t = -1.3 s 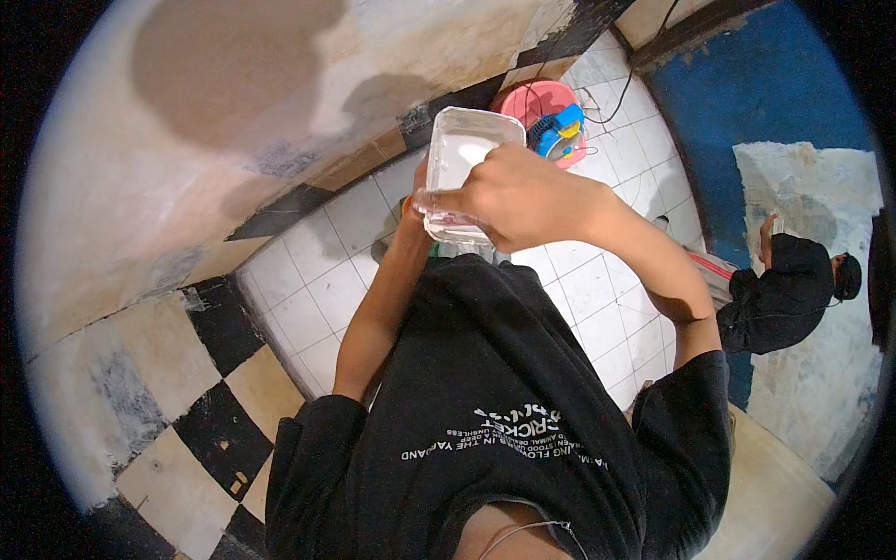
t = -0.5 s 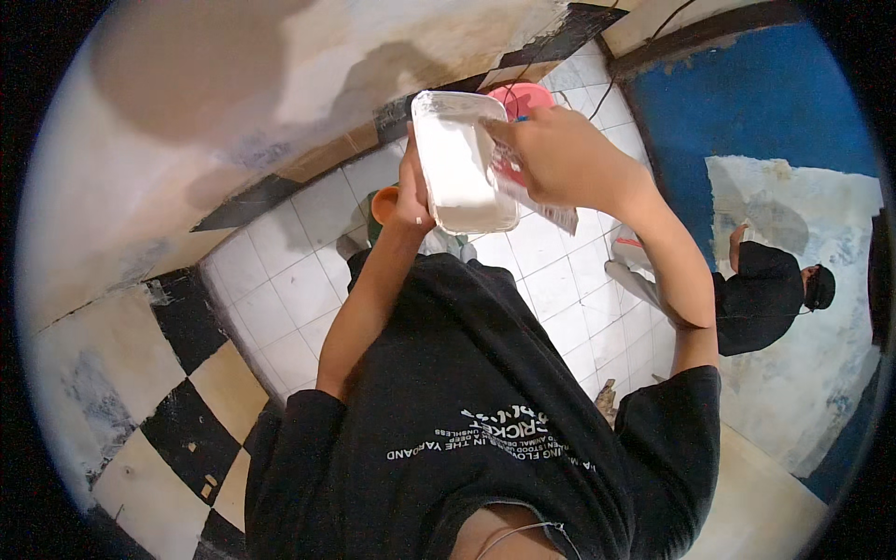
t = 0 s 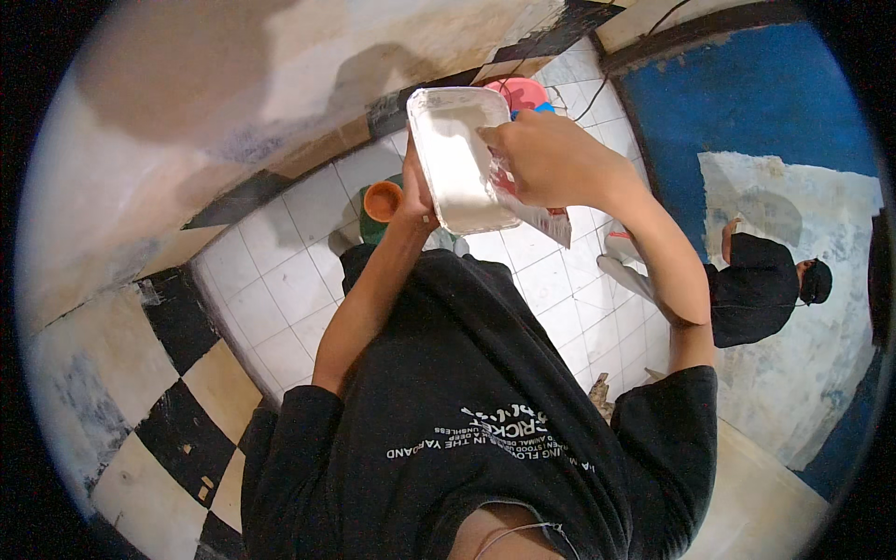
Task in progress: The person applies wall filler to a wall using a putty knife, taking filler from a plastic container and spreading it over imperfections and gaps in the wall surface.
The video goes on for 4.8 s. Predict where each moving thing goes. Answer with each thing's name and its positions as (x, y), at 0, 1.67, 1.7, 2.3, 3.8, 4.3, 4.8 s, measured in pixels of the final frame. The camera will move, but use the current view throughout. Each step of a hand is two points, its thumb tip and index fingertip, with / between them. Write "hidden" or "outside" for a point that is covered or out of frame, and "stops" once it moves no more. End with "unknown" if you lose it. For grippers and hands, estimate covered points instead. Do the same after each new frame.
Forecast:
clear plastic container of white filler: (465, 160) (465, 177) (468, 178) (454, 193) (450, 202) (444, 195) (444, 192)
red putty knife: (521, 192) (486, 152) (484, 153) (453, 147) (445, 159) (434, 204) (454, 156)
left hand: (407, 128)/(455, 118) (425, 143)/(465, 125) (426, 143)/(465, 125) (413, 155)/(450, 136) (423, 154)/(458, 145) (412, 159)/(446, 148) (408, 158)/(444, 145)
right hand: (522, 172)/(505, 150) (505, 141)/(513, 93) (499, 141)/(506, 92) (466, 138)/(462, 107) (473, 167)/(445, 131) (462, 212)/(424, 181) (480, 163)/(461, 128)

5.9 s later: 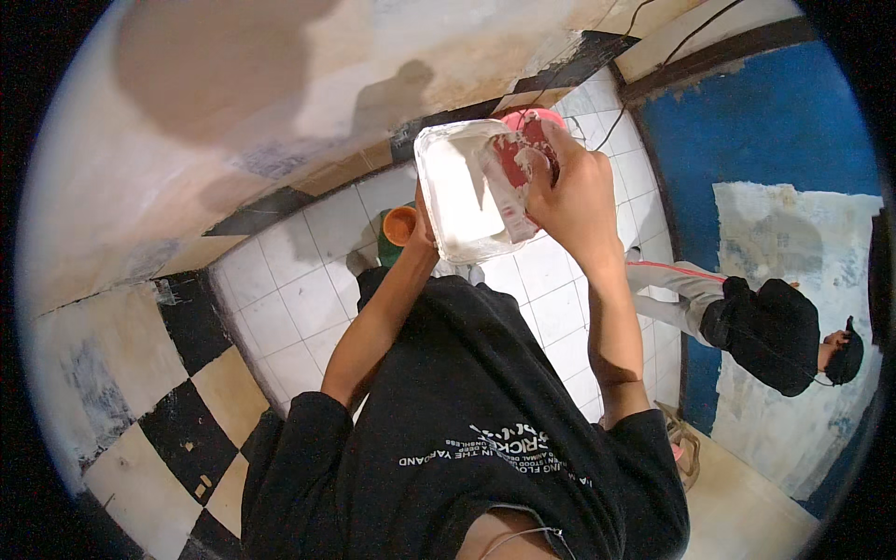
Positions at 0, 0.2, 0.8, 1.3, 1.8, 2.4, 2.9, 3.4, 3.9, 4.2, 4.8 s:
clear plastic container of white filler: (473, 190) (474, 186) (480, 192) (476, 196) (473, 193) (483, 197) (484, 206) (484, 215) (482, 215) (481, 216) (452, 209)
red putty knife: (518, 171) (519, 165) (493, 173) (486, 183) (509, 176) (492, 184) (491, 205) (508, 197) (494, 206) (512, 202) (483, 221)
left hand: (430, 167)/(467, 155) (423, 171)/(459, 152) (431, 165)/(477, 142) (429, 174)/(469, 155) (428, 177)/(462, 158) (434, 179)/(476, 157) (436, 182)/(480, 161) (443, 186)/(480, 164) (446, 189)/(485, 171) (436, 194)/(475, 172) (411, 196)/(444, 181)
right hand: (535, 162)/(539, 142) (529, 153)/(535, 135) (515, 161)/(521, 145) (506, 178)/(515, 156) (518, 187)/(523, 151) (508, 196)/(506, 155) (510, 197)/(519, 172) (525, 195)/(536, 172) (514, 201)/(522, 177) (526, 206)/(536, 181) (511, 213)/(510, 190)

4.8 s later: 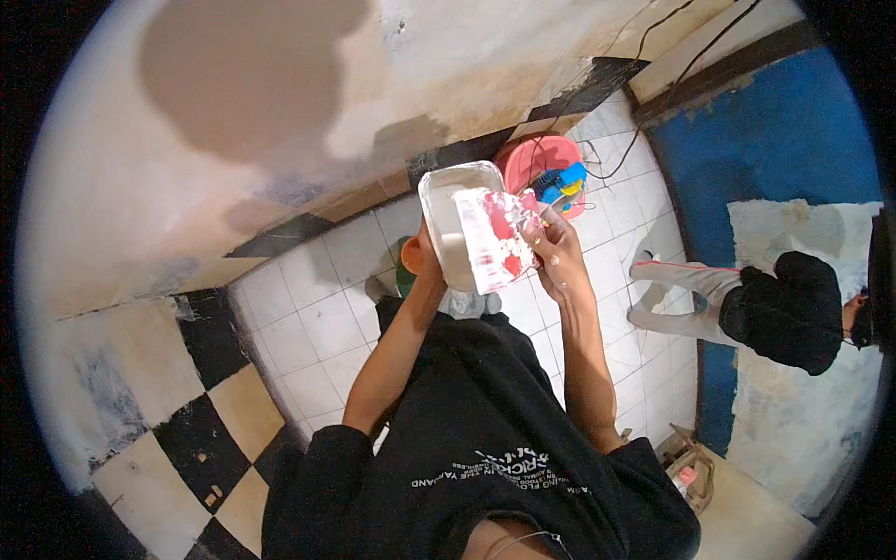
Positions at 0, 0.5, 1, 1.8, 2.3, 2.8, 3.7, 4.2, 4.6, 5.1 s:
clear plastic container of white filler: (466, 225) (456, 197) (476, 178) (488, 184) (487, 193) (496, 220) (473, 214) (479, 207) (481, 211) (479, 216)
red putty knife: (498, 234) (489, 192) (516, 156) (588, 196) (617, 147) (560, 222) (554, 245) (636, 154) (551, 127) (537, 176)
left hand: (427, 212)/(458, 199) (429, 181)/(456, 178) (446, 156)/(471, 146) (461, 157)/(494, 151) (455, 165)/(490, 160) (459, 191)/(490, 188) (437, 174)/(474, 167) (439, 163)/(480, 161) (443, 159)/(490, 161) (453, 168)/(485, 176)
right hand: (524, 225)/(522, 205) (506, 187)/(503, 176) (550, 190)/(529, 154) (613, 243)/(589, 208) (643, 178)/(638, 155) (580, 219)/(577, 216) (596, 269)/(573, 247) (643, 198)/(644, 187) (586, 149)/(583, 137) (566, 184)/(568, 185)

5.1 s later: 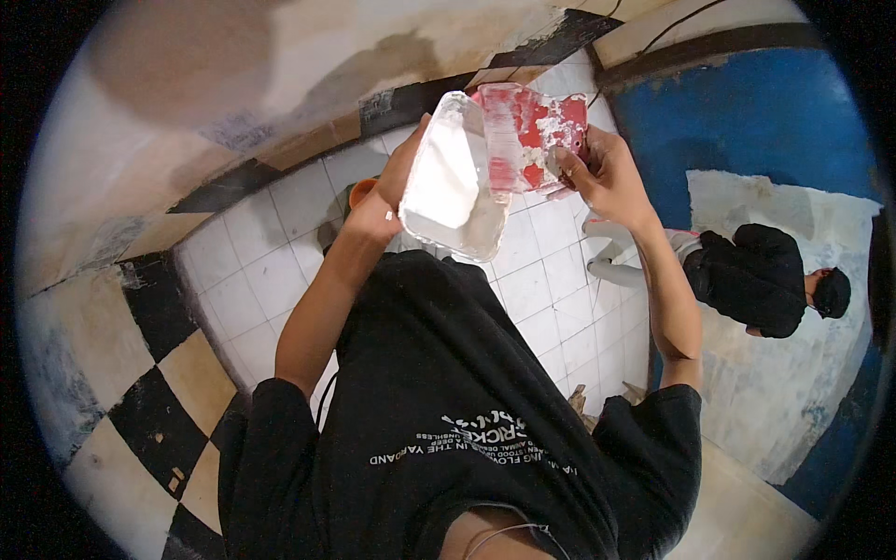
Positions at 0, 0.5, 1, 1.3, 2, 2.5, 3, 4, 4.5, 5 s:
clear plastic container of white filler: (456, 178) (450, 164) (445, 167) (439, 190) hidden hidden hidden hidden hidden hidden
red putty knife: (529, 140) (505, 180) (503, 192) (525, 166) (471, 59) outside (435, 41) (428, 65) (419, 33) (423, 33)
left hand: (431, 119)/(467, 131) (399, 141)/(444, 122) (388, 129)/(441, 115) (389, 151)/(433, 142) unknown
right hand: (563, 154)/(563, 155) (530, 192)/(535, 199) (535, 198)/(520, 193) (558, 192)/(541, 179) (474, 74)/(465, 69) (424, 14)/(422, 8) (437, 45)/(434, 43) (431, 57)/(425, 53) (433, 38)/(424, 31) (439, 33)/(432, 27)

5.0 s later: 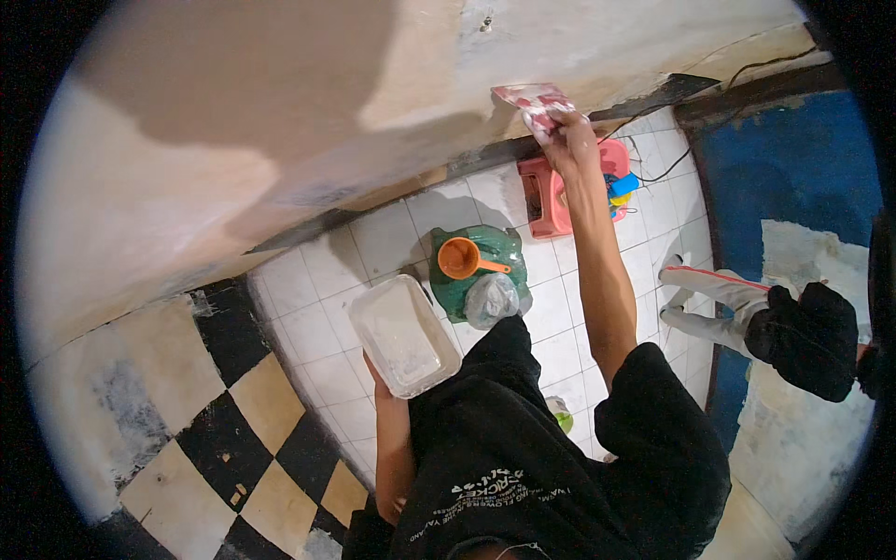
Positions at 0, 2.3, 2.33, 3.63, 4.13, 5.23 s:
clear plastic container of white filler: hidden (489, 256) (493, 255) (578, 218) (577, 221) (499, 199)
red putty knife: (536, 106) (507, 250) (508, 246) (621, 197) (591, 216) (557, 170)
right hand: (554, 109)/(545, 100) (530, 261)/(535, 234) (527, 260)/(531, 233) (635, 216)/(638, 194) (605, 226)/(610, 212) (571, 181)/(568, 173)

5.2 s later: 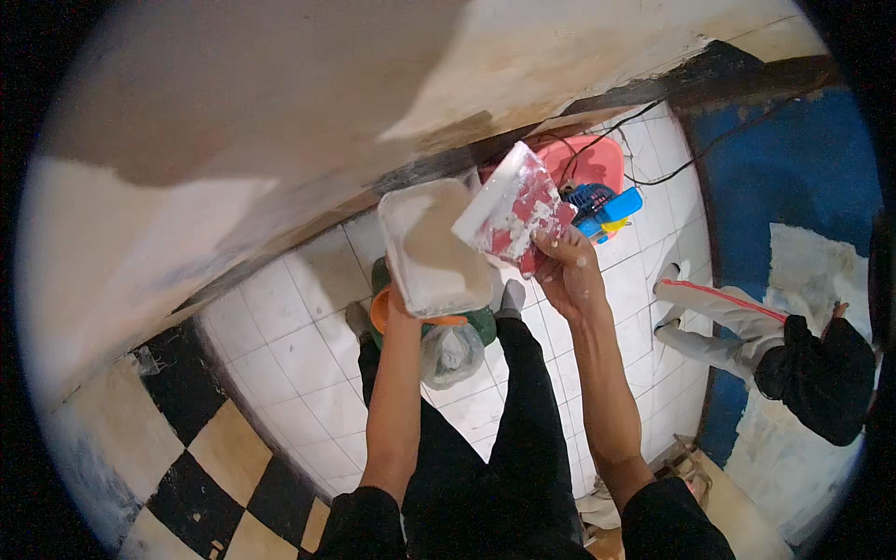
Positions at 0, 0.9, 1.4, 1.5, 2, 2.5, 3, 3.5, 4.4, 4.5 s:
clear plastic container of white filler: (435, 248) (377, 323) (382, 341) (385, 336) (367, 349) (385, 345) (402, 319) (489, 252) (536, 244) (530, 235)
red putty knife: (515, 210) (487, 151) (501, 147) (493, 155) (511, 139) (586, 93) (564, 96) (589, 236) (564, 240) (566, 229)
left hand: (395, 242)/(433, 226) (343, 312)/(381, 282) (352, 329)/(386, 300) (356, 322)/(388, 295) (331, 337)/(371, 310) (353, 334)/(388, 307) (371, 297)/(412, 275) (444, 236)/(478, 228) (493, 201)/(530, 199) (489, 198)/(526, 195)
right hand: (539, 228)/(534, 212) (487, 134)/(488, 128) (510, 140)/(499, 131) (493, 141)/(485, 132) (518, 138)/(503, 132) (610, 101)/(589, 89) (589, 82)/(570, 85) (609, 246)/(609, 227) (586, 243)/(579, 235) (588, 232)/(582, 224)

